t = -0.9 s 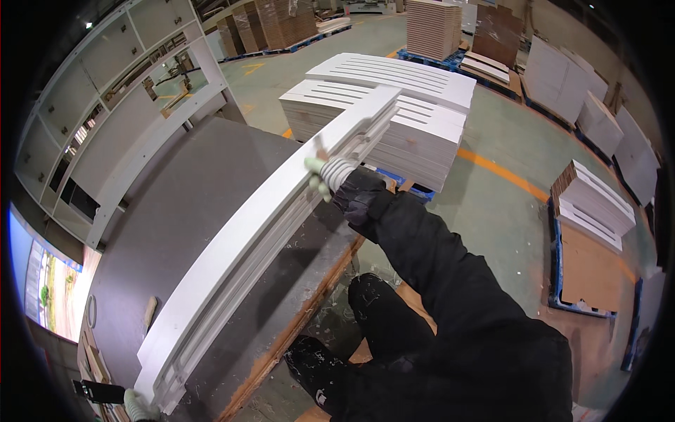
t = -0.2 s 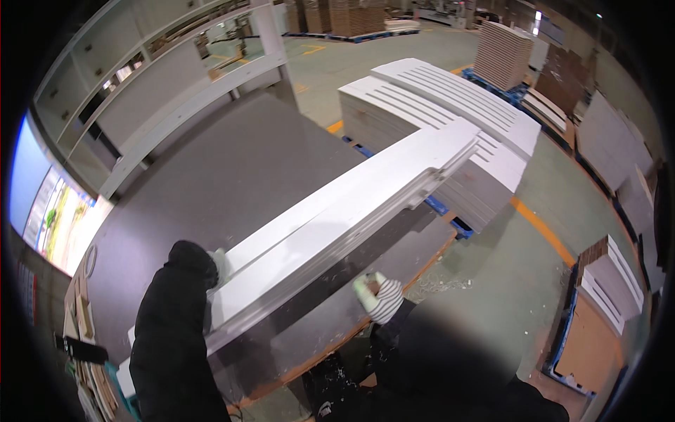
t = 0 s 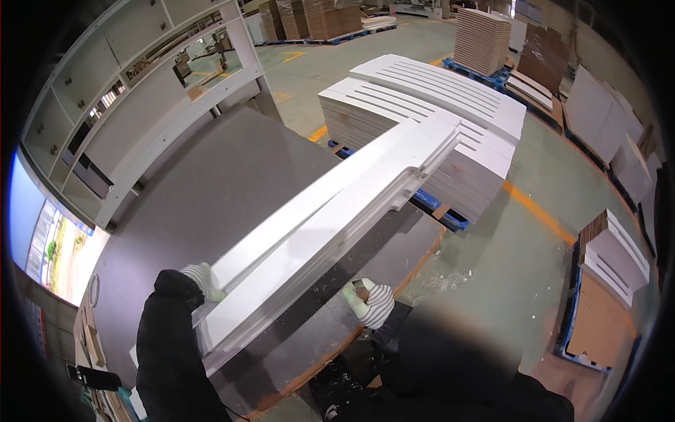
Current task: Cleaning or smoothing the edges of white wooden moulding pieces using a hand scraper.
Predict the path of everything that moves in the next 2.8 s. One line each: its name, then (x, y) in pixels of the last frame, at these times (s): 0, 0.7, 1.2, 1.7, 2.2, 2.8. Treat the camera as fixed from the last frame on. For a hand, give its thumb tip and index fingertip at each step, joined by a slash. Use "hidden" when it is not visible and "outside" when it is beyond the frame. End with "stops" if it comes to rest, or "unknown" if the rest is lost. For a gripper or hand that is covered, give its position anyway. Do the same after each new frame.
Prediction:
hand scraper: (359, 287) (430, 290) (430, 238) (437, 212) (470, 184) (430, 225)
white wooden moulding piece: (301, 208) (342, 277) (360, 260) (363, 260) (359, 262) (352, 271)
left hand: (214, 295)/(202, 278) (248, 409)/(224, 379) (294, 364)/(280, 342) (290, 373)/(275, 352) (292, 372)/(277, 350) (296, 371)/(283, 350)
right hand: (343, 294)/(346, 290) (421, 302)/(418, 296) (436, 248)/(438, 248) (446, 214)/(449, 221) (472, 189)/(469, 201) (429, 236)/(426, 248)

